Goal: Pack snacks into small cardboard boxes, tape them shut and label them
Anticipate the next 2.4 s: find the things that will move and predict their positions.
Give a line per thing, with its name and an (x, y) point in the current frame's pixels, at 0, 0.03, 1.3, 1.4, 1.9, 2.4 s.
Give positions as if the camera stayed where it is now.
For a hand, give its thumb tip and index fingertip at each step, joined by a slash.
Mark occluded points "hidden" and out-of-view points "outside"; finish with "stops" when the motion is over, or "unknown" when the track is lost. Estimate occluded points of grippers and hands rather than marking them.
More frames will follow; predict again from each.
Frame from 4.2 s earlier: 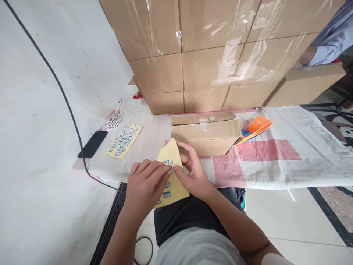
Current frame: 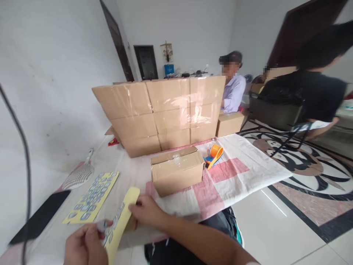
yellow sticker sheet with dotted back: (120, 223) (119, 218) (112, 192) (112, 192) (112, 192) hidden
small cardboard box: (177, 171) (177, 171) (181, 165) (180, 165) (184, 175) (270, 163)
left hand: (94, 224)/(98, 226) (94, 224)/(98, 226) (162, 166)/(157, 160) (161, 165)/(156, 160) (154, 168)/(149, 163) (237, 131)/(241, 132)
right hand: (130, 207)/(128, 211) (128, 205)/(126, 208) (203, 164)/(205, 168) (200, 165)/(202, 169) (198, 192)/(189, 164) (264, 205)/(260, 169)

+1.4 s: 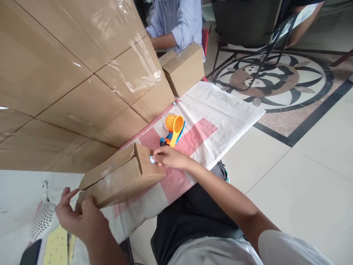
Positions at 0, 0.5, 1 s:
small cardboard box: (121, 177) (121, 201) (190, 171)
left hand: (93, 194)/(81, 191) (90, 198)/(79, 196) (154, 102)/(167, 99)
right hand: (154, 158)/(157, 163) (151, 201)/(137, 165) (223, 197)/(215, 145)

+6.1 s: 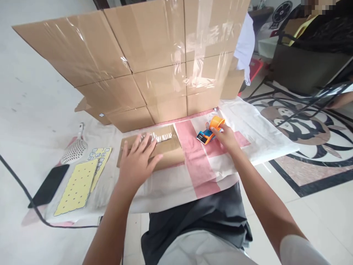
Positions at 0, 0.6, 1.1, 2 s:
small cardboard box: (152, 149) (153, 146) (153, 146) (154, 141)
orange and blue tape dispenser: (212, 130) (225, 133) (214, 136) (195, 140)
left hand: (160, 156)/(157, 141) (211, 156)/(210, 157) (197, 161)/(199, 166) (164, 153)/(159, 138)
right hand: (213, 127)/(215, 131) (222, 139)/(220, 140) unknown

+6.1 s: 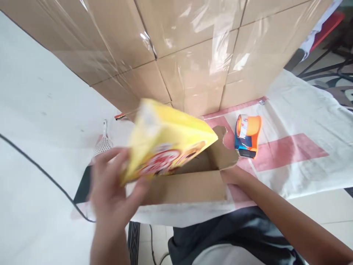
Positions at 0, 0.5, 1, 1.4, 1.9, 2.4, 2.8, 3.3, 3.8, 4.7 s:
small cardboard box: (185, 173) (183, 161) (179, 163) (183, 162) (186, 160) (182, 158) (185, 166) (185, 170) stops
orange and blue tape dispenser: (248, 135) (248, 135) (248, 135) (248, 135) (248, 135) (242, 136) (296, 164) (288, 166) (306, 144) (249, 135)
yellow snack box: (168, 144) (190, 155) (176, 158) (176, 158) hidden hidden hidden hidden hidden hidden
left hand: (153, 162)/(154, 143) (176, 166)/(181, 160) (145, 177)/(158, 161) (167, 207)/(149, 177) (155, 168)/(148, 152) (195, 170)/(177, 154) (226, 189)/(214, 176) (284, 215)/(275, 210) (256, 189)/(253, 196) (206, 199)/(194, 183)

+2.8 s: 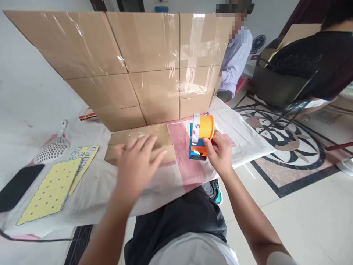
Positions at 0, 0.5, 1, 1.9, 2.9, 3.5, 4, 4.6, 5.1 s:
yellow sticker sheet with dotted back: (50, 191) (50, 191) (50, 191) (50, 191) (50, 191) (50, 191) (50, 191) (59, 190) (81, 148)
small cardboard box: (141, 146) (140, 149) (140, 149) (140, 149) (144, 142) (146, 142) (132, 143) (144, 133) (144, 133)
orange and blue tape dispenser: (201, 135) (204, 142) (216, 133) (193, 132) stops
left hand: (164, 152)/(159, 147) (195, 163)/(194, 165) (192, 162)/(191, 170) (150, 159)/(142, 149) (149, 130)/(152, 128) (146, 128)/(148, 122) (84, 141)/(80, 140) (50, 197)/(52, 192) (86, 175)/(89, 166)
right hand: (205, 138)/(210, 149) (205, 142)/(211, 152) (219, 124)/(209, 133) (151, 126)/(159, 132) (156, 116)/(150, 116) (161, 134)/(153, 134) (154, 158)/(154, 126) (156, 165)/(149, 163) (123, 180)/(122, 177)

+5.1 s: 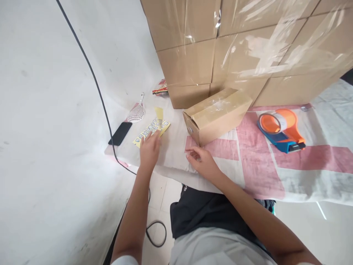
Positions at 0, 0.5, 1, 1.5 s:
yellow sticker sheet with dotted back: (159, 118) (167, 140) stops
small blue and white sticker: hidden hidden (142, 155) (220, 156)
left hand: (159, 141)/(160, 133) (141, 165)/(148, 159) (146, 155)/(143, 155) (216, 155)/(215, 152)
right hand: (187, 157)/(185, 153) (189, 162)/(186, 160) (189, 163)/(186, 162) (224, 160)/(222, 166)

